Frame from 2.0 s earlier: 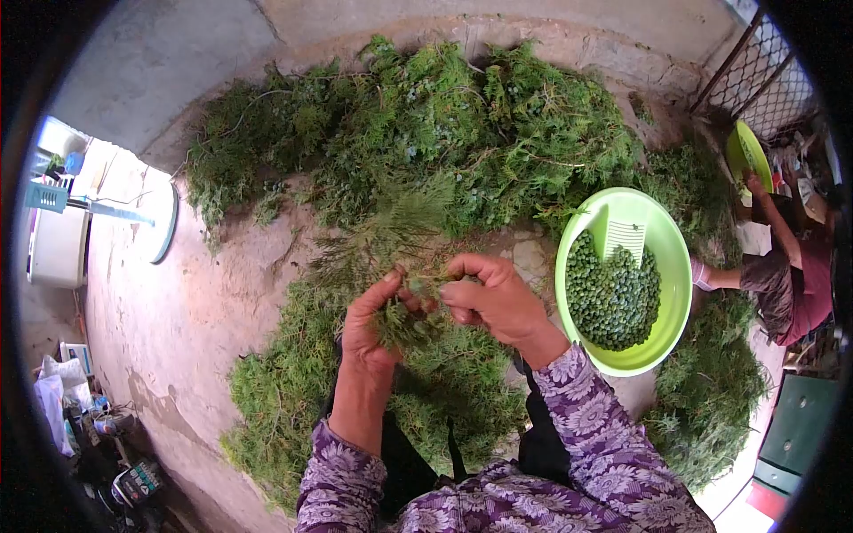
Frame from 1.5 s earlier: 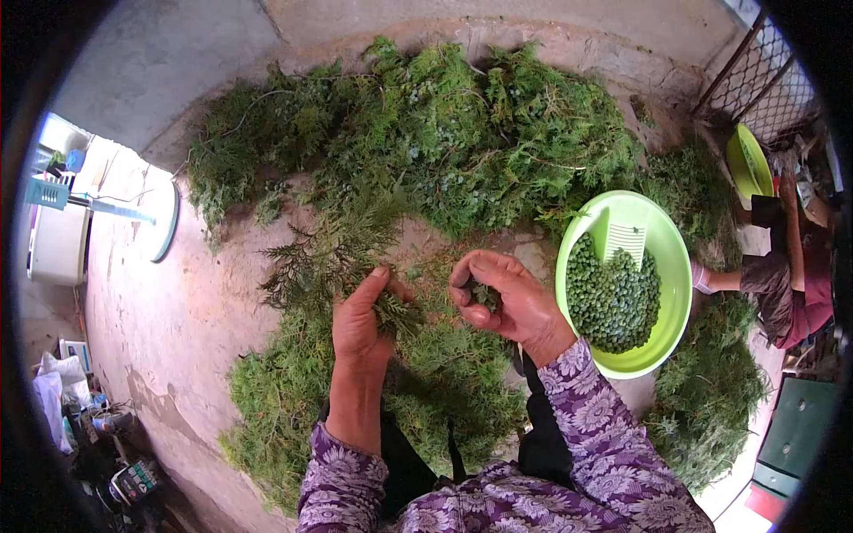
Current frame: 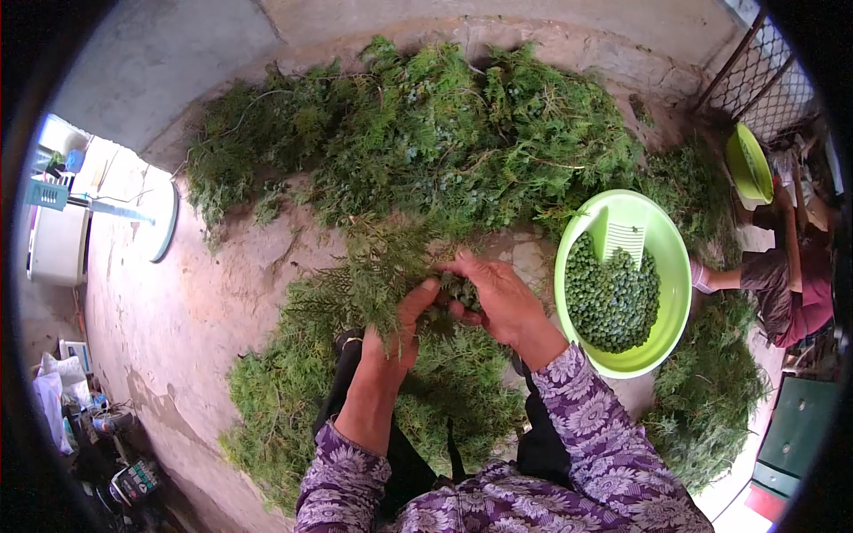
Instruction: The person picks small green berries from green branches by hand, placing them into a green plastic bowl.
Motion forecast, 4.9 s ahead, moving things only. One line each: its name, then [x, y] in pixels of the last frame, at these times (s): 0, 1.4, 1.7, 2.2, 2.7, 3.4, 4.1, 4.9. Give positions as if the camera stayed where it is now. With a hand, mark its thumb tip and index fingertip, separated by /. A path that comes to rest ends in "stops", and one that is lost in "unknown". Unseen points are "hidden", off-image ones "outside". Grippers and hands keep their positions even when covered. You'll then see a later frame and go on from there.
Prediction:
green cypress branch: [380, 273] [378, 277] [371, 268] [371, 264] [411, 270] [345, 261] [358, 268] [347, 253]
handful of small green berries: [462, 292] [466, 279] [492, 275] hidden hidden hidden hidden hidden
left hand: [435, 284]/[441, 272] [420, 290]/[418, 277] [408, 275]/[416, 272] [401, 271]/[411, 274] [410, 280]/[419, 286] [338, 255]/[366, 256] [361, 255]/[386, 255] [383, 264]/[385, 258]
right hand: [462, 255]/[439, 272] [487, 232]/[455, 256] [488, 240]/[482, 253] [448, 279]/[452, 276] [457, 314]/[459, 315] [635, 248]/[644, 240] [432, 306]/[432, 284] [474, 296]/[470, 300]

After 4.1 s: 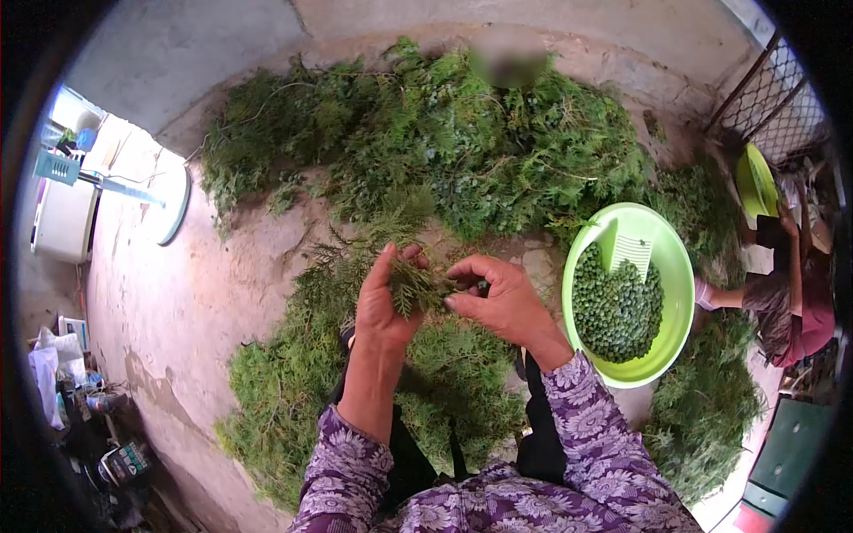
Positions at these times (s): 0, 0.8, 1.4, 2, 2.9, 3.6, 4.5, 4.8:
green cypress branch: [380, 260] [371, 244] [386, 243] [377, 241] [386, 246] [385, 243] [380, 247] [392, 250]
handful of small green berries: hidden hidden hidden [518, 254] hidden hidden [483, 293] hidden
left hand: [384, 247]/[408, 249] [405, 257]/[408, 252] [413, 261]/[418, 252] [413, 265]/[417, 256] [409, 263]/[411, 255] [407, 259]/[409, 249] [396, 252]/[401, 249] [415, 258]/[421, 251]
right hand: [452, 301]/[453, 279] [495, 292]/[490, 296] [464, 278]/[455, 272] [515, 233]/[511, 229] [467, 286]/[460, 279] [458, 282]/[462, 287] [483, 277]/[474, 274] [446, 300]/[444, 272]

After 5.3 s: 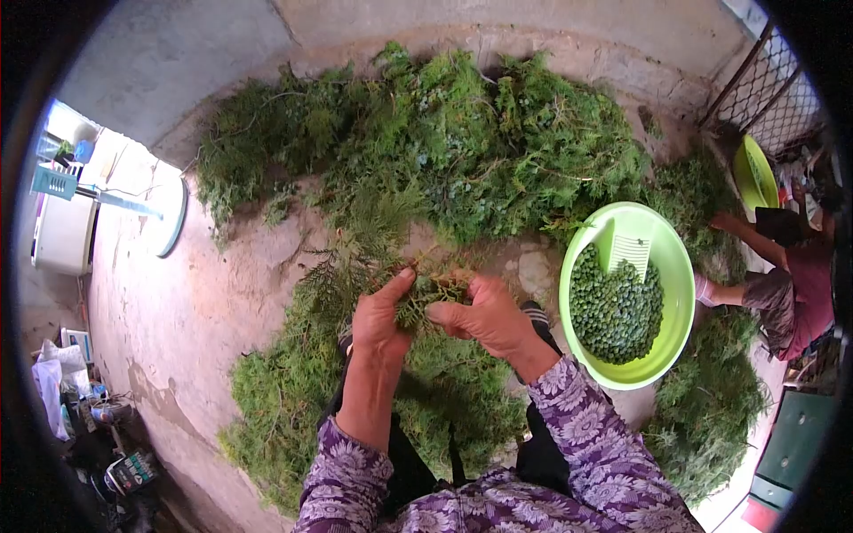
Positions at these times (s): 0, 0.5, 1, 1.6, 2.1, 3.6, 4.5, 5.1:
green cypress branch: [380, 260] [383, 262] [383, 258] [382, 260] [361, 256] hidden hidden hidden
handful of small green berries: hidden hidden hidden [464, 317] [481, 307] [630, 245] hidden hidden
left hand: [403, 271]/[409, 264] [412, 273]/[416, 266] [416, 275]/[420, 269] [408, 280]/[413, 275] [397, 272]/[395, 265] [438, 361]/[432, 350] [460, 374]/[458, 365] [507, 398]/[510, 388]
right hand: [434, 306]/[429, 285] [442, 297]/[439, 282] [453, 290]/[449, 278] [452, 302]/[451, 279] [469, 278]/[464, 286] [638, 229]/[635, 222] [618, 265]/[613, 261] [611, 275]/[607, 276]

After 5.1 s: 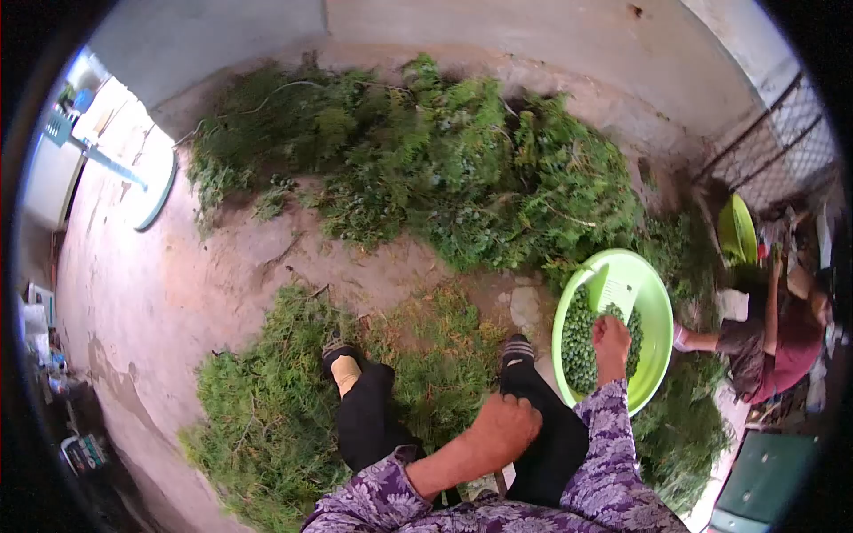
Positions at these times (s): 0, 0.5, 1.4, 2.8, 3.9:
left hand: [520, 430]/[523, 420] [481, 424]/[485, 410] [410, 487]/[408, 483] outside/[479, 520] [442, 531]/[452, 499]
right hand: [609, 318]/[605, 319] [582, 307]/[578, 308] [566, 456]/[564, 452] [557, 477]/[555, 472] [551, 476]/[552, 467]

